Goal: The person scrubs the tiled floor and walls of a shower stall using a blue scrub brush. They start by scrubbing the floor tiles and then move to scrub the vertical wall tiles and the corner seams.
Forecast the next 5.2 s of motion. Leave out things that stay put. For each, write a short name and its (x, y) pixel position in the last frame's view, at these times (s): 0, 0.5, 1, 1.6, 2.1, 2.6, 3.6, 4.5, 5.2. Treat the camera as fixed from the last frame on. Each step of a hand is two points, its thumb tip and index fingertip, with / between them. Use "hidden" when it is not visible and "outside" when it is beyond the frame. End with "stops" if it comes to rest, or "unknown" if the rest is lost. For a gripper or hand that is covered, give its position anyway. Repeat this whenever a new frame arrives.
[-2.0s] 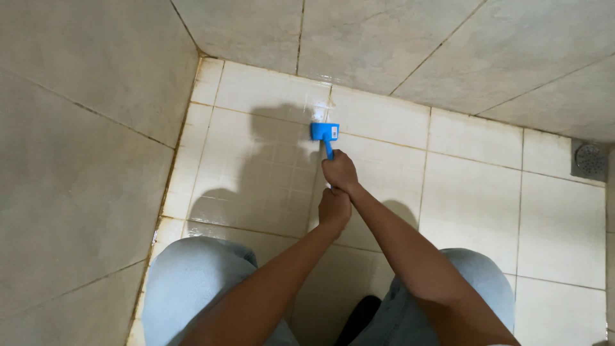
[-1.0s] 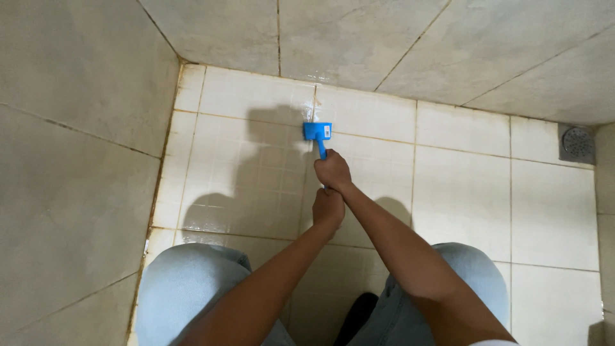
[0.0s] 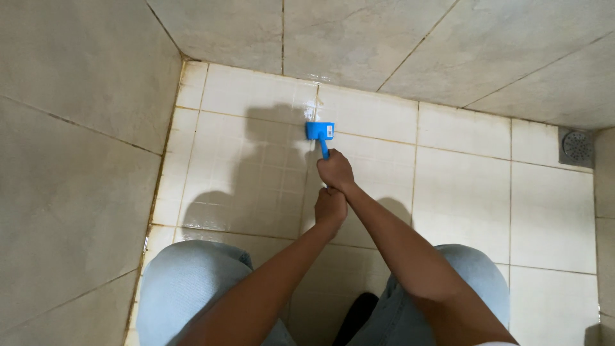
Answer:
blue scrub brush: (323, 139) (322, 138) (324, 139) (325, 140) (323, 139) (321, 145) (376, 139) (381, 139) (373, 151)
left hand: (335, 186)/(338, 196) (336, 185)/(339, 196) (337, 185)/(342, 197) (338, 183)/(343, 198) (346, 187)/(347, 194) (349, 185)/(354, 193) (403, 178)/(404, 175) (393, 181)/(396, 186) (371, 198)/(375, 205)
right hand: (323, 160)/(326, 161) (323, 160)/(325, 161) (324, 161)/(327, 161) (326, 160)/(328, 162) (328, 160)/(330, 161) (327, 163)/(328, 162) (379, 150)/(378, 156) (378, 150)/(379, 156) (363, 160)/(363, 166)

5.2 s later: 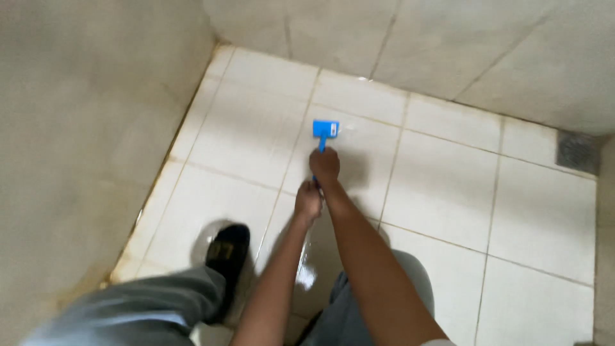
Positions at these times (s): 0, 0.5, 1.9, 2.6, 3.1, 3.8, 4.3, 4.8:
blue scrub brush: (324, 137) (318, 139) (294, 167) (295, 174) (305, 168) stops
left hand: (315, 180)/(321, 189) (312, 180)/(318, 193) (292, 205)/(290, 215) (280, 211)/(283, 227) (287, 201)/(295, 226) (288, 201)/(291, 218) (293, 199)/(298, 216) (290, 202)/(295, 221)
right hand: (318, 148)/(319, 155) (312, 149)/(314, 155) (294, 175)/(294, 175) (290, 185)/(289, 186) (298, 179)/(297, 185) (299, 179)/(297, 182) (300, 175)/(304, 171) (299, 178)/(297, 178)

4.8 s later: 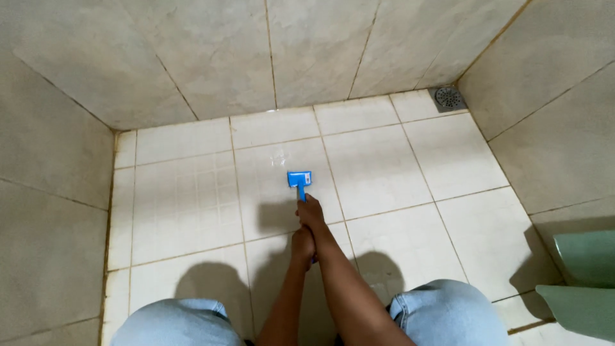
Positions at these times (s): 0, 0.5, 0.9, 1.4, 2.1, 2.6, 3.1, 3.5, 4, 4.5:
blue scrub brush: (301, 186) (300, 188) (302, 187) (294, 188) (293, 188) (288, 189) (285, 187) stops
left hand: (305, 225)/(317, 239) (305, 227)/(315, 239) (305, 226)/(316, 238) (300, 228)/(312, 240) (296, 227)/(308, 240) (292, 222)/(307, 242) (294, 224)/(309, 239) (290, 220)/(309, 239) stops
right hand: (300, 201)/(298, 203) (299, 203)/(298, 206) (300, 201)/(298, 207) (293, 203)/(292, 208) (291, 203)/(291, 210) (288, 203)/(289, 210) (285, 203)/(288, 211) stops

